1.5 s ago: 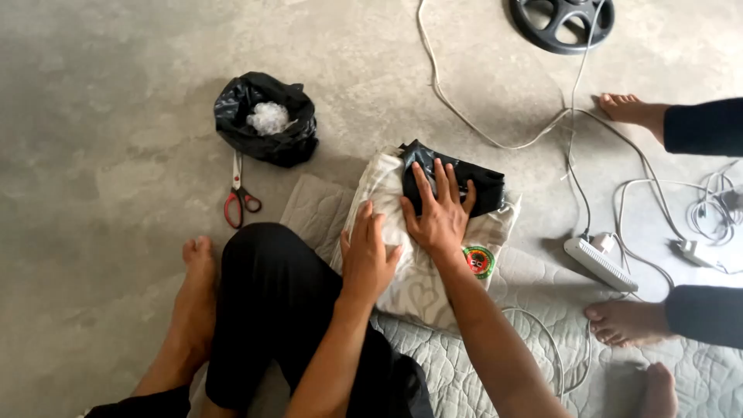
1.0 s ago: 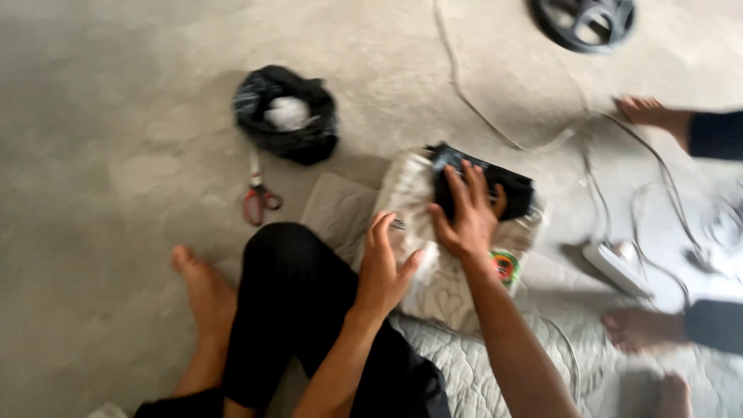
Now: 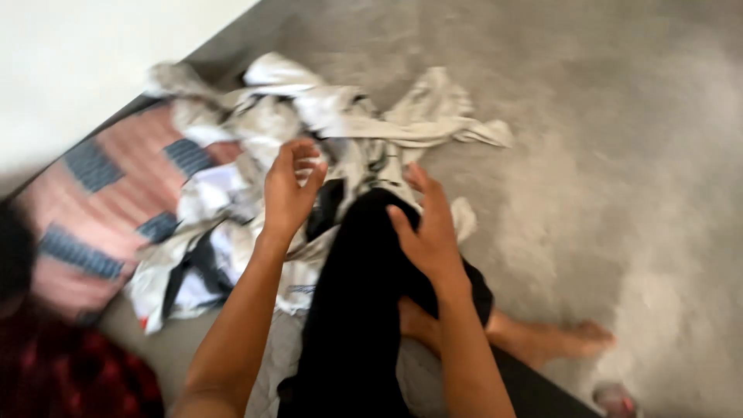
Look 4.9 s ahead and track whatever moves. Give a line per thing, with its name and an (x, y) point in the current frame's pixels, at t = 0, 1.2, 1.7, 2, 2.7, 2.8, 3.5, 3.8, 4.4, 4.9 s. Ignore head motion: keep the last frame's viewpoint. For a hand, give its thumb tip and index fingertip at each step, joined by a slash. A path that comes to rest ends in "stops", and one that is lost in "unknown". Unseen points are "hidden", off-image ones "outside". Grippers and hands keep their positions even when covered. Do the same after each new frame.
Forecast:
cream patterned shirt with black collar: (308, 232) (253, 244) (252, 252) (255, 237) (390, 163) (426, 162) (532, 265) (526, 252) (546, 251) (553, 249)
left hand: (324, 166)/(309, 145) (229, 261)/(193, 238) (204, 250)/(198, 233) (224, 235)/(202, 207) (340, 171)/(336, 154) (369, 150)/(368, 133) (527, 252)/(519, 235) (481, 247)/(512, 228) (518, 262)/(542, 231) (484, 237)/(514, 199)
right hand: (390, 208)/(412, 165) (283, 196)/(274, 186) (244, 281)/(250, 252) (271, 235)/(270, 214) (481, 128)/(465, 136) (527, 144)/(512, 149) (603, 312)/(619, 305) (546, 307)/(569, 270) (574, 295)/(597, 277) (626, 315)/(655, 292)

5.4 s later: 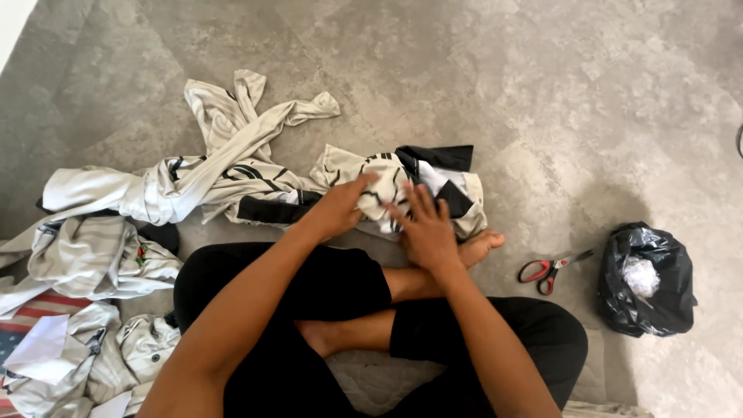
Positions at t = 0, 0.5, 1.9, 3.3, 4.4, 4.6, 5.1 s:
cream patterned shirt with black collar: (392, 186) (410, 183) (421, 169) (421, 165) (406, 174) stops
left hand: (363, 208)/(378, 176) (322, 217)/(304, 209) (365, 202)/(370, 182) (366, 217)/(363, 203) (361, 218)/(365, 195) (359, 208)/(363, 197) (346, 182)/(346, 176)
right hand: (402, 236)/(385, 204) (433, 222)/(447, 188) (416, 216)/(432, 181) (411, 219)/(423, 183) (417, 221)/(432, 206) (411, 224)/(410, 197) (420, 226)/(427, 199)

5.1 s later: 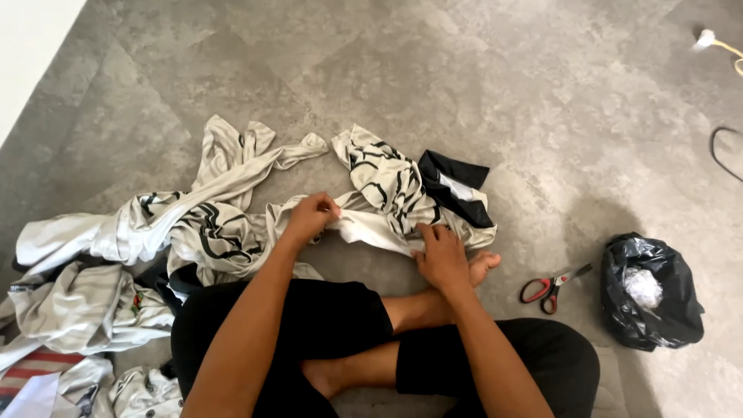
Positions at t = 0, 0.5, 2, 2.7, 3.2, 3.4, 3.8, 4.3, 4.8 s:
red and black scissors: (555, 282) (555, 282) (560, 275) (555, 273) (535, 235) (489, 255) (488, 238) (481, 252) (485, 261)
left hand: (339, 216)/(338, 210) (371, 265)/(374, 239) (444, 233)/(441, 230) (450, 235)/(446, 232) (442, 240)/(441, 233) (453, 240)/(447, 232) (448, 232)/(447, 231) (435, 230)/(432, 228) (448, 238)/(441, 230)
right hand: (415, 254)/(420, 227) (412, 257)/(405, 233) (545, 297)/(567, 282) (550, 288)/(559, 277) (522, 242)/(526, 229) (483, 268)/(483, 247) (491, 254)/(496, 239) (490, 275)/(490, 258) (496, 282)/(497, 269)

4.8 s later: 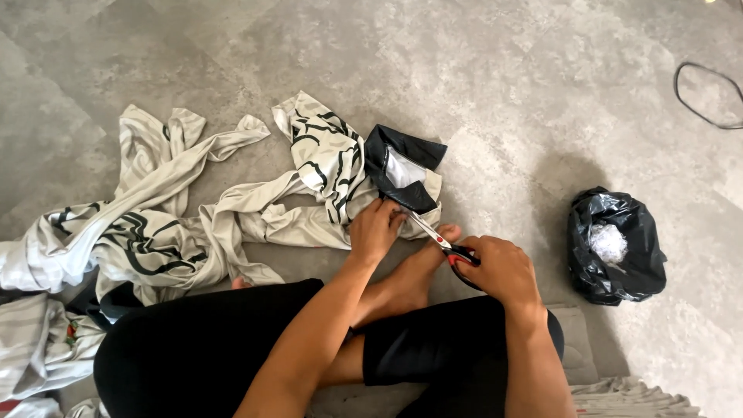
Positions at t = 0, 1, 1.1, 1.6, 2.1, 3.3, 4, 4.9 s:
left hand: (405, 218)/(397, 210) (398, 210)/(394, 209) (396, 210)/(392, 208) (401, 211)/(395, 211) (391, 204)/(391, 206) (386, 205)/(393, 209) (389, 206)/(394, 215) (392, 208)/(395, 215)
right hand: (454, 264)/(456, 248) (457, 258)/(458, 243) (456, 258)/(459, 244) (455, 256)/(459, 240) (454, 254)/(460, 235) (456, 256)/(462, 238) (456, 254)/(460, 236) (455, 252)/(460, 231)

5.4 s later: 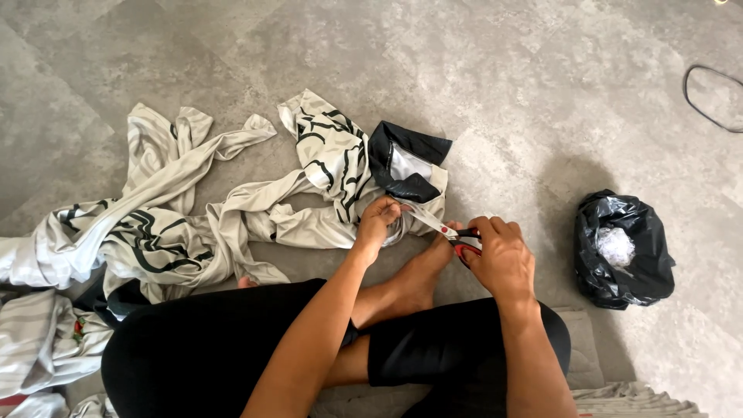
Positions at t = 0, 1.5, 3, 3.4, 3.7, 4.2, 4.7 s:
red and black scissors: (447, 232) (444, 231) (441, 229) (455, 227) (487, 221) (575, 277) (594, 297)
left hand: (399, 206)/(400, 215) (398, 203)/(399, 212) (400, 205)/(399, 215) (399, 204)/(397, 207) (402, 220)/(400, 215) (544, 225)/(539, 228) (643, 245)/(669, 245)
right hand: (463, 256)/(471, 232) (461, 252)/(468, 235) (460, 249)/(467, 232) (469, 247)/(478, 230) (484, 239)/(500, 231) (585, 269)/(562, 258) (599, 293)/(588, 270)

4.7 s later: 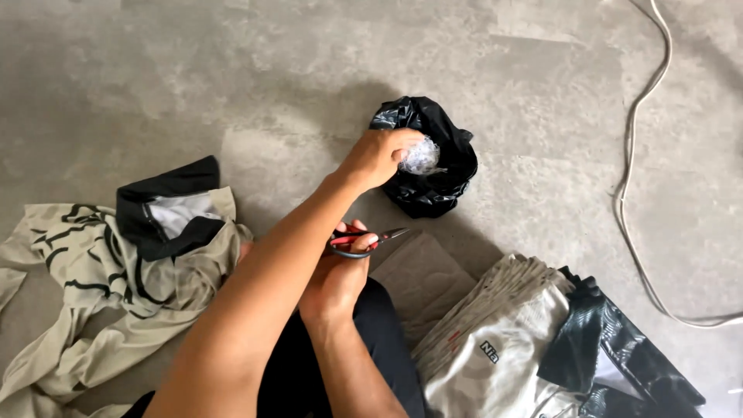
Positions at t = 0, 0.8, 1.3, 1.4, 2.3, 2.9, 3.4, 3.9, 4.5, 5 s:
cream patterned shirt with black collar: (116, 261) (126, 269) (145, 261) (139, 266) (146, 266) (113, 285) (143, 269) stops
red and black scissors: (374, 242) (310, 228) (244, 235) (234, 235) (204, 251) (192, 265) (192, 264) (174, 285) (190, 334) (196, 327)
left hand: (406, 152)/(424, 137) (212, 262)/(187, 232) (167, 320)/(165, 310) (150, 336)/(145, 314) (131, 341)/(133, 328) (146, 336)/(135, 326) (203, 302)/(197, 292) (186, 295)/(184, 293) (157, 302)/(160, 299) (159, 302)/(163, 300)
right hand: (375, 234)/(355, 219) (293, 223)/(293, 223) (225, 255)/(230, 244) (219, 259)/(225, 245) (204, 279)/(203, 260) (194, 294)/(190, 270) (197, 292)/(192, 266) (188, 307)/(175, 284) (211, 356)/(212, 328) (223, 346)/(216, 322)

